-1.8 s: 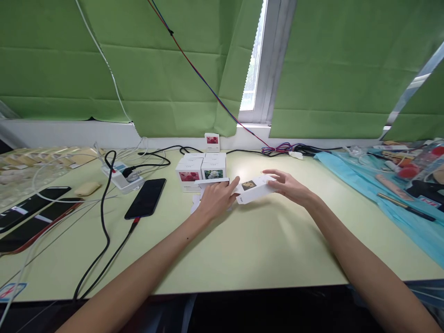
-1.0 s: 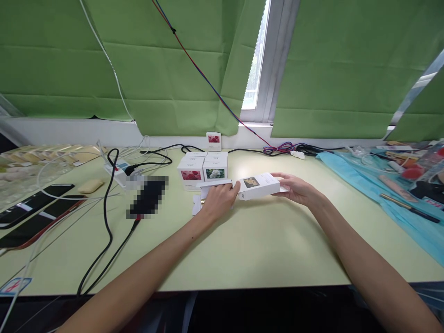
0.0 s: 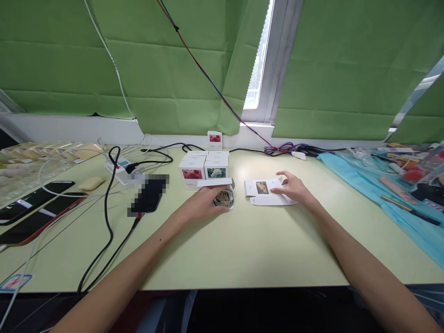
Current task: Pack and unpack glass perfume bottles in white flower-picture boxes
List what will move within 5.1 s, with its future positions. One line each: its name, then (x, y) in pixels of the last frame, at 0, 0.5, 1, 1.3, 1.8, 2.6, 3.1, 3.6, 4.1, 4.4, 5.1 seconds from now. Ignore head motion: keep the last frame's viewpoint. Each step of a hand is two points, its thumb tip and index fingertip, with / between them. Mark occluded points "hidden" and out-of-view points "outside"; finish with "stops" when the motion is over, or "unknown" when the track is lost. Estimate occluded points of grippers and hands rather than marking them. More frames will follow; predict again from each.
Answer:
white box with yellow flower picture: (268, 191) (264, 186) (264, 183) (264, 181) (264, 176) stops
plain white cardboard insert: (214, 184) (235, 185) (249, 180) (250, 180) (250, 184) (253, 191) (254, 191) (258, 191) stops
glass perfume bottle with yellow flowers: (223, 199) (246, 206) (258, 206) (256, 205) (237, 205) (239, 206) (240, 205) (240, 204) (240, 204) (240, 205) (230, 200)
gold bottle cap: hidden hidden hidden hidden (224, 210) (224, 205) (218, 204) (218, 196) hidden hidden hidden
left hand: (227, 207)/(230, 188) (253, 220)/(248, 201) (264, 220)/(261, 199) (262, 216)/(255, 203) (235, 217)/(234, 200) (231, 208)/(233, 212) (225, 205)/(221, 211) (218, 198)/(221, 203) (224, 202)/(222, 198) (235, 206)/(234, 211) (224, 193)/(220, 199)
right hand: (271, 189)/(275, 176) (265, 183)/(269, 176) (261, 179)/(260, 166) (260, 184)/(261, 167) (264, 179)/(269, 165) (234, 215)/(229, 198) (236, 211)/(232, 197) (236, 211)/(232, 197) (235, 212)/(232, 194) (234, 213)/(231, 193) (234, 212)/(234, 197)

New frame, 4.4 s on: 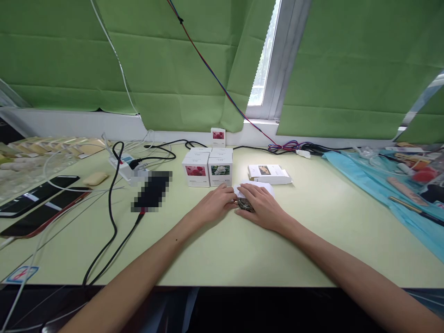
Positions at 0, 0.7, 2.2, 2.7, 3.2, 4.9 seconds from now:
glass perfume bottle with yellow flowers: (243, 203) (235, 197) (236, 188) (236, 188) (229, 182) (229, 182)
white box with red flower picture: (196, 173) (196, 173) (196, 174) (193, 176) hidden (238, 215)
left hand: (238, 203)/(237, 209) (227, 190)/(223, 196) (200, 177)/(196, 172) (199, 170)/(189, 170) unknown
right hand: (237, 210)/(234, 190) (238, 210)/(237, 195) (239, 200)/(242, 200) (239, 200)/(240, 204) (236, 204)/(236, 202) (242, 230)/(233, 195)

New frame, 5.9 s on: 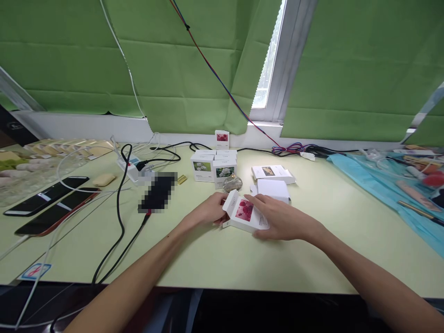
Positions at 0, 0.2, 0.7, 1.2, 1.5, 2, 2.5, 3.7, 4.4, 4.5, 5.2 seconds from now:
white box with red flower picture: (248, 214) (248, 212) (245, 210) (243, 211) (247, 211) (253, 211) (252, 211) (263, 212) (271, 173) (271, 173) (274, 170)
plain white cardboard insert: hidden hidden hidden (215, 210) (208, 208) (209, 203) (213, 187) (212, 187) (212, 194) stops
left hand: (227, 215)/(233, 214) (231, 213)/(235, 211) (232, 213)/(237, 201) (215, 210)/(219, 202) (198, 203)/(200, 200) (200, 202)/(201, 205) (220, 209)/(218, 187) (241, 223)/(241, 187) (221, 223)/(230, 201) (221, 222)/(229, 201) (220, 220)/(224, 201)
right hand: (256, 234)/(244, 197) (256, 233)/(244, 197) (255, 229)/(244, 194) (253, 231)/(242, 198) (256, 235)/(248, 201) (265, 222)/(265, 203) (264, 229)/(261, 205) (272, 215)/(272, 198) (275, 175)/(281, 172) (275, 175)/(280, 170) (227, 198)/(218, 190)

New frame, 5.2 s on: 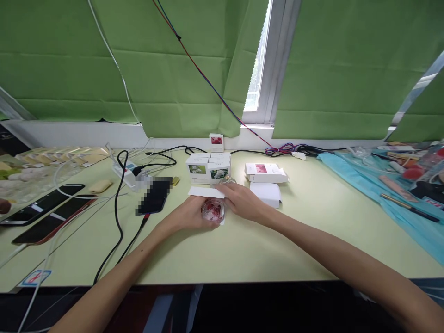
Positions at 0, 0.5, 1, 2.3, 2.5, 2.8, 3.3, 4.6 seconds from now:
plain white cardboard insert: (207, 196) (246, 187) (256, 194) (260, 198) stops
glass perfume bottle with red flowers: (212, 211) (199, 206) (212, 203) (227, 206) (228, 205) (229, 205) (231, 204) hidden
gold bottle cap: hidden hidden hidden (223, 193) (225, 192) (223, 188) (223, 193) (197, 192)
left hand: (216, 221)/(220, 203) (203, 218)/(203, 199) (210, 214)/(210, 202) (225, 197)/(226, 197) (228, 197)/(225, 199) (229, 193)/(224, 197) (226, 193)/(228, 190) (200, 194)/(197, 191)
right hand: (222, 199)/(214, 191) (264, 173)/(256, 169) (276, 197)/(265, 197) (220, 219)/(218, 198) (222, 218)/(224, 207) (222, 218)/(223, 204) (226, 212)/(223, 197) (210, 205)/(200, 200)

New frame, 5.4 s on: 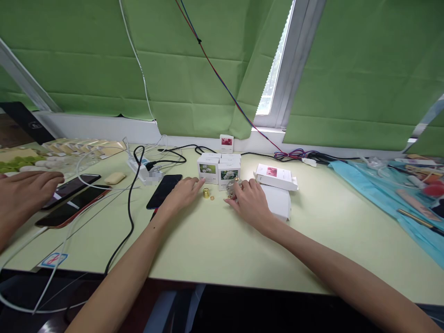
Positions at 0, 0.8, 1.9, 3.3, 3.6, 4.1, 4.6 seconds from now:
gold bottle cap: (207, 192) (216, 195) hidden (223, 196) stops
white box with green and white flower picture: (229, 176) (229, 176) (223, 175) (198, 219) (214, 225) (223, 226) (226, 226)
left hand: (205, 180)/(200, 190) (220, 197)/(222, 189) (223, 177)/(218, 171) (198, 209)/(192, 212) (211, 221)/(204, 229) (222, 223)/(209, 231) (222, 223)/(213, 232)
right hand: (227, 199)/(235, 191) (227, 189)/(239, 178) (211, 202)/(205, 201) (192, 238)/(198, 203) (212, 247)/(213, 211) (223, 247)/(220, 212) (226, 248)/(223, 212)

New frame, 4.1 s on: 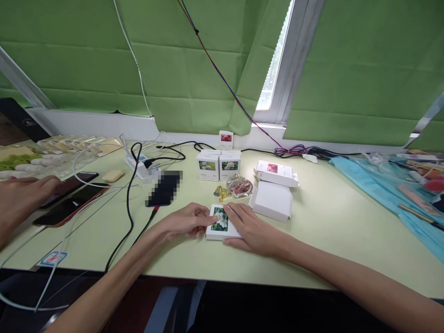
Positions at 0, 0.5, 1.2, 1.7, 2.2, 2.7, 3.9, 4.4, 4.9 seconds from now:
white box with green and white flower picture: (224, 223) (227, 223) (227, 225) (228, 224) (229, 223) (229, 223) (233, 221) (235, 220) (237, 220)
left hand: (223, 220)/(210, 228) (223, 220)/(214, 229) (223, 224)/(204, 235) (213, 207)/(213, 222) (209, 228)/(219, 211) (207, 230)/(215, 218) (217, 225)/(218, 226) (202, 211)/(201, 206) (192, 206)/(190, 208)
right hand: (224, 244)/(221, 209) (227, 245)/(223, 209) (227, 248)/(223, 211) (228, 247)/(226, 208) (229, 245)/(227, 208) (229, 245)/(227, 209) (233, 240)/(229, 206) (234, 240)/(233, 210) (237, 240)/(235, 210)

